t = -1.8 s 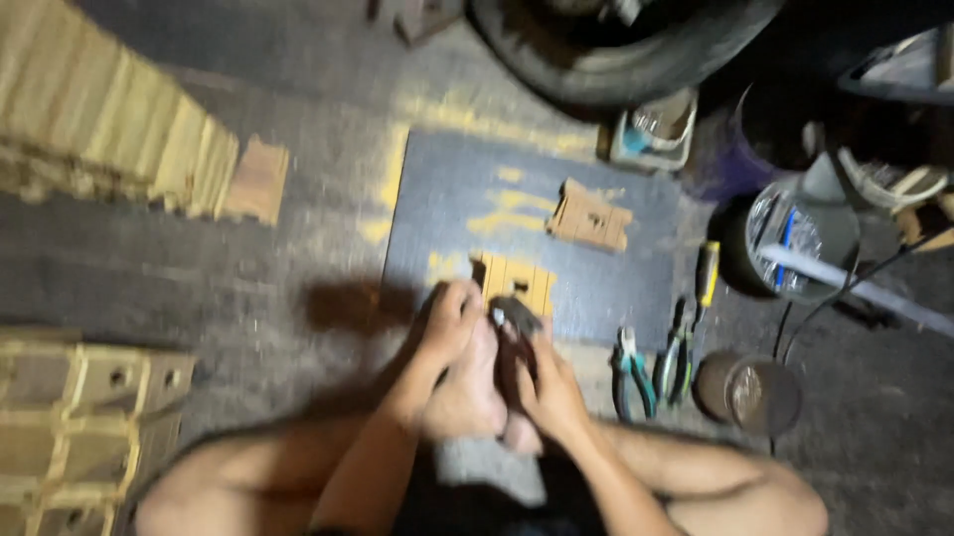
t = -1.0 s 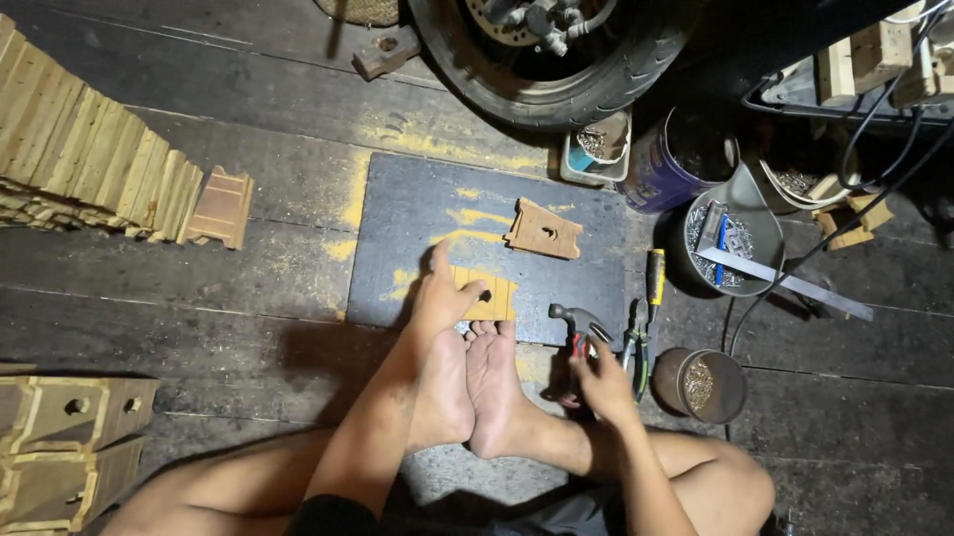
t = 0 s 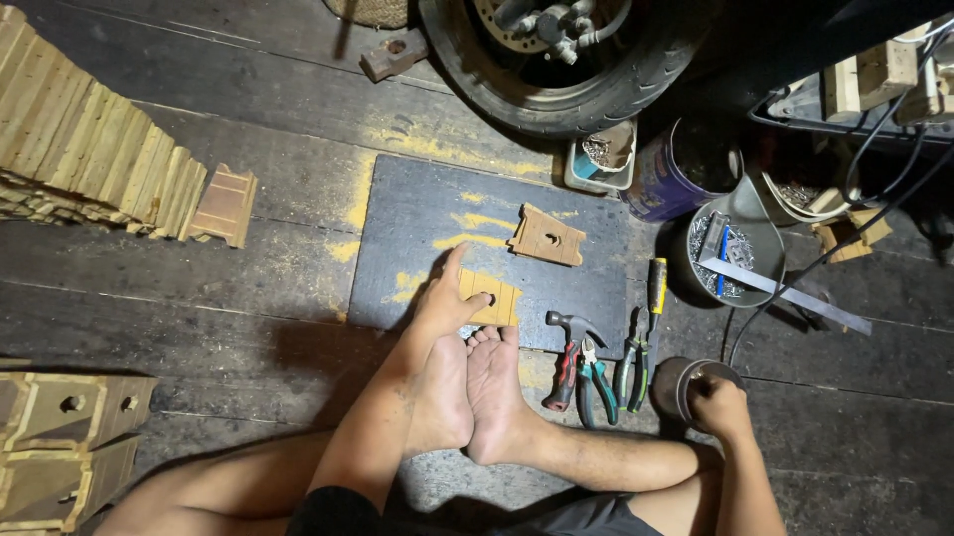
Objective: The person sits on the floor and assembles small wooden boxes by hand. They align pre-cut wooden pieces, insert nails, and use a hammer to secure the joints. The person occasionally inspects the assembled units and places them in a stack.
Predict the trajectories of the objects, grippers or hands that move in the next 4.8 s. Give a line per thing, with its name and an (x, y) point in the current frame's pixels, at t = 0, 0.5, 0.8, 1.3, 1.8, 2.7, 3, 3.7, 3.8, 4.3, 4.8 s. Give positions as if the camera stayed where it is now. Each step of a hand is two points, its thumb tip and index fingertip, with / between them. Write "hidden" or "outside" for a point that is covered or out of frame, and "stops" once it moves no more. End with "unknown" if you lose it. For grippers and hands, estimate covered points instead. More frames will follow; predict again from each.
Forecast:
claw hammer with red and black handle: (572, 350) (572, 350) (572, 350) (572, 350) (572, 350) (579, 344) (567, 341) (524, 346) (539, 349) (534, 345) (525, 349)
small metal nail: hidden (704, 374) (628, 339) hidden hidden hidden hidden hidden hidden hidden hidden
left hand: (489, 296)/(465, 242) (486, 294)/(484, 260) (487, 297)/(487, 265) (488, 298)/(492, 274) (487, 298)/(491, 275) stops
right hand: (693, 392)/(693, 389) (707, 377)/(707, 378) (627, 342)/(630, 342) (495, 325)/(496, 324) (488, 327)/(493, 325) (572, 370)/(579, 365) (550, 368)/(573, 334) (516, 372)/(521, 352) (518, 375)/(526, 364) (515, 374)/(516, 367) (512, 376)/(517, 358)

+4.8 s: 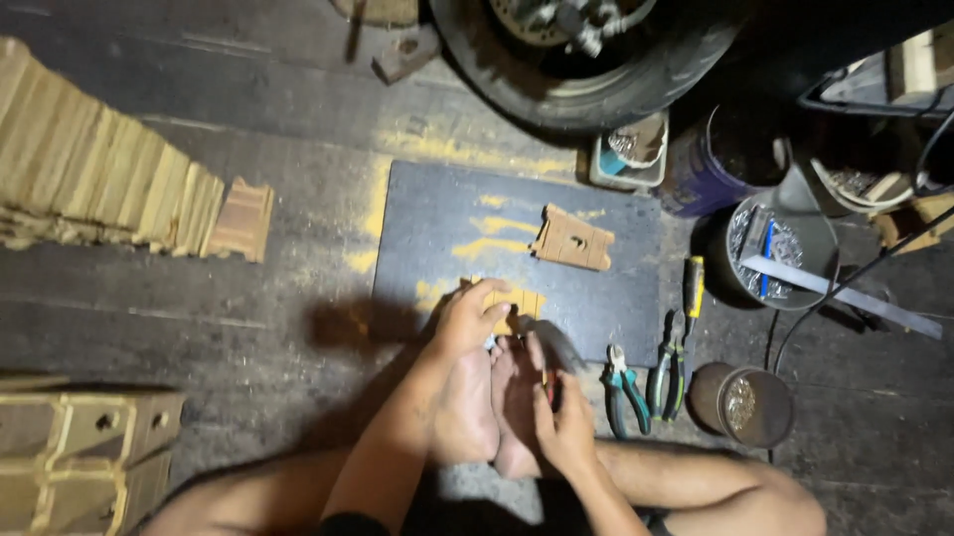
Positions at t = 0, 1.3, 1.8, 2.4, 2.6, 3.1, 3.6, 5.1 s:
claw hammer with red and black handle: (552, 362) (554, 351) (656, 380) (646, 388) stops
partly assembled yellow wooden box: (513, 305) (513, 302) (516, 306) (542, 354) (535, 324) (463, 309) (417, 300) (324, 305)
reddish-brown grooved wooden panel: (241, 219) (241, 219) (241, 219) (241, 219) (241, 219) (241, 219) (241, 219) (408, 268)
left hand: (505, 303)/(509, 286) (507, 300)/(504, 277) (517, 305)/(509, 251) (560, 346)/(551, 269) (533, 361)/(475, 282) (474, 341)/(431, 288) (427, 333)/(379, 289) (341, 348)/(341, 334)
right hand: (538, 389)/(544, 369) (541, 389)/(550, 360) (638, 402)/(661, 366) (550, 377)/(555, 358) (540, 371)/(548, 361) (559, 291)/(576, 252) (556, 269)/(564, 209) (406, 266)/(414, 244)

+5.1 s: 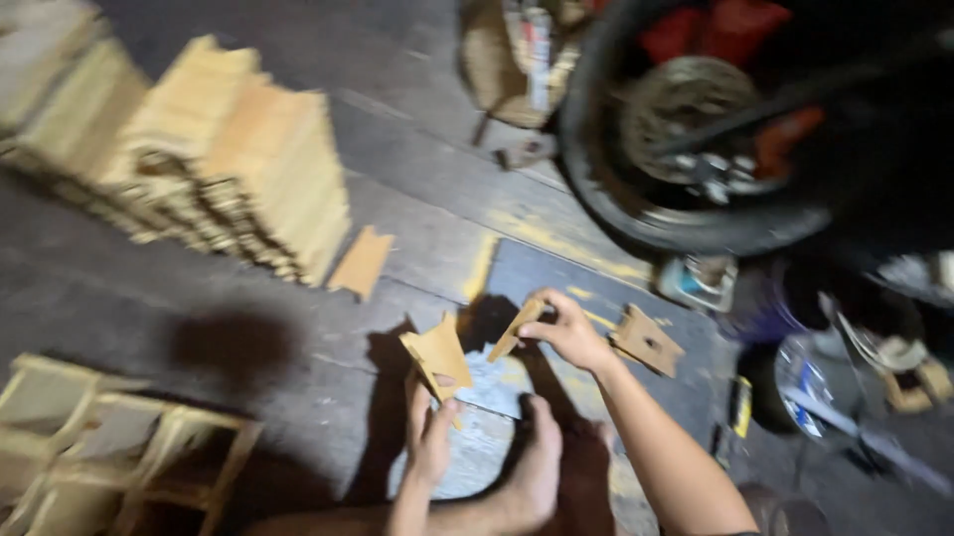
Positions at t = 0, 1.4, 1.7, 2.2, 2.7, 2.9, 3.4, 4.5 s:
partly assembled yellow wooden box: (438, 357) (622, 378) (613, 372) (610, 371) (607, 372) (603, 371) (606, 374) (595, 371)
reddish-brown grooved wooden panel: (516, 329) (612, 402) (605, 398) (601, 396) hidden hidden hidden hidden
left hand: (453, 402)/(452, 388) (595, 407)/(623, 365) (567, 393)/(591, 356) (579, 399)/(584, 347) (579, 397)/(578, 344) (575, 397)/(573, 357) (575, 399)/(575, 371) (558, 393)/(555, 382)
right hand: (520, 328)/(525, 307) (622, 414)/(638, 380) (629, 400)/(638, 365) (622, 398)/(631, 361) (626, 395)/(626, 370) (618, 398)/(625, 369) (624, 408)/(634, 389) (627, 404)/(632, 394)

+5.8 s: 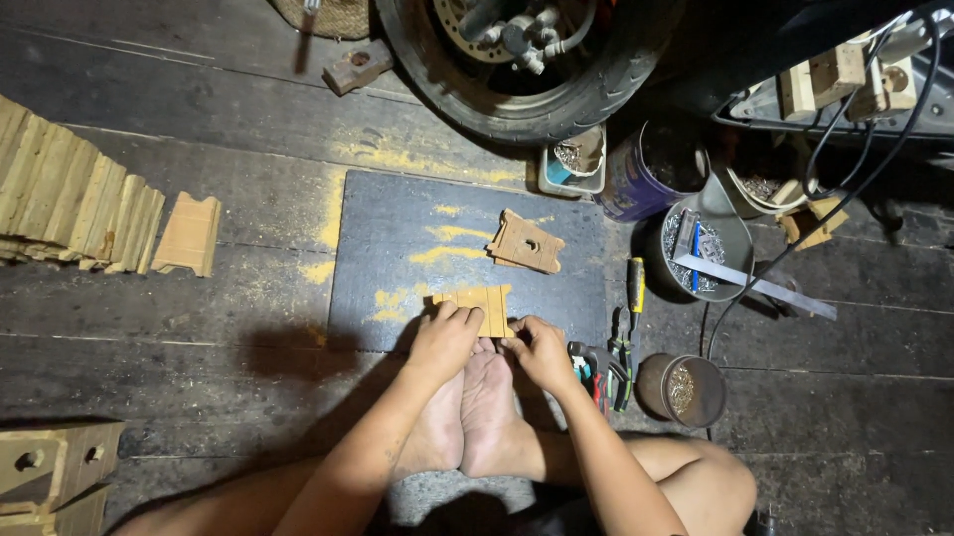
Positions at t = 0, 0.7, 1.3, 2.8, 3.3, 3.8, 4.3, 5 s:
small metal nail: hidden hidden hidden (684, 371) (668, 349) (533, 330) hidden hidden
right hand: (503, 340)/(510, 331) (620, 352)/(639, 339) (670, 383)/(668, 376) (690, 377)/(689, 374) (668, 360)/(667, 346) (533, 342)/(533, 329) (509, 342)/(506, 326) (501, 349)/(514, 332)

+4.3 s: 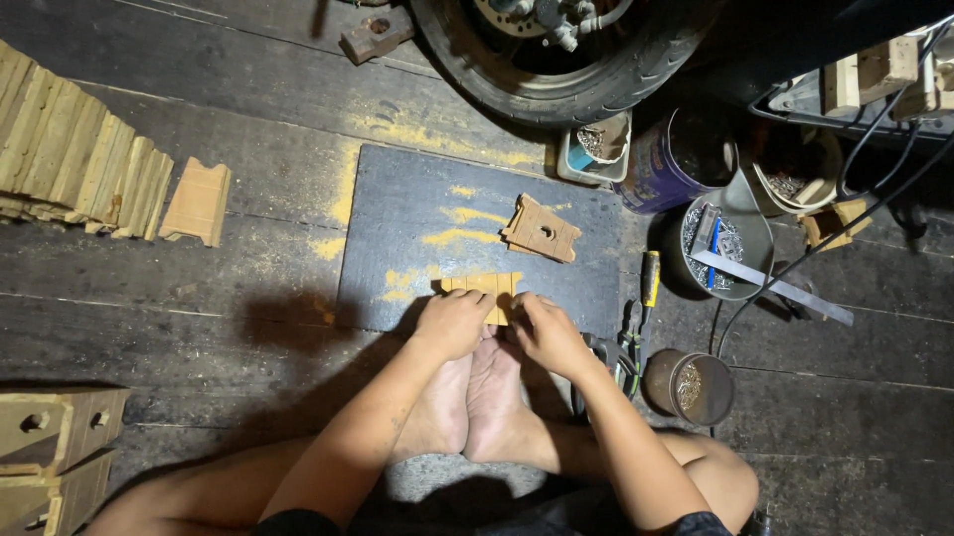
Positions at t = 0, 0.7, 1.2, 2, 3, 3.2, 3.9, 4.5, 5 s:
claw hammer with red and black handle: (604, 362) (604, 362) (603, 376) (559, 337) (540, 341) (542, 340) (545, 342) (546, 336) (536, 345)
right hand: (519, 329)/(517, 312) (512, 336)/(525, 319) (585, 399)/(613, 373) (521, 354)/(557, 330) (532, 372)/(545, 333) (539, 374)/(542, 336) (542, 378)/(545, 344) (543, 378)/(547, 347) (537, 378)/(539, 346)

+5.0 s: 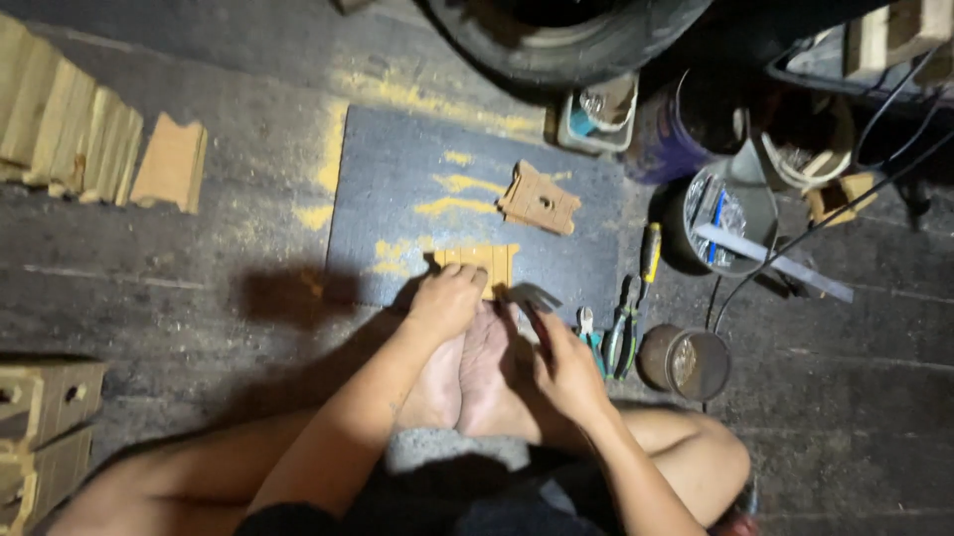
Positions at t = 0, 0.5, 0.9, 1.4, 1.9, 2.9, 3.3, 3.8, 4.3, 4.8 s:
claw hammer with red and black handle: (535, 316) (530, 312) (557, 310) (532, 313) (531, 308) (524, 321) (566, 360) (564, 379) stops
left hand: (479, 291)/(483, 280) (482, 294)/(483, 282) (479, 292)/(484, 279) (483, 289)/(483, 278) (481, 292)/(482, 281) (470, 292)/(481, 275) (467, 297)/(482, 269) (448, 295)/(447, 257) (451, 292)/(447, 261) (450, 291)/(447, 270)
right hand: (534, 350)/(537, 318) (533, 351)/(534, 321) (545, 349)/(549, 327) (536, 351)/(535, 319) (535, 345)/(531, 325) (525, 357)/(527, 345) (560, 383)/(568, 343) (698, 374)/(697, 357) (684, 352)/(685, 356) (692, 341)/(698, 340)

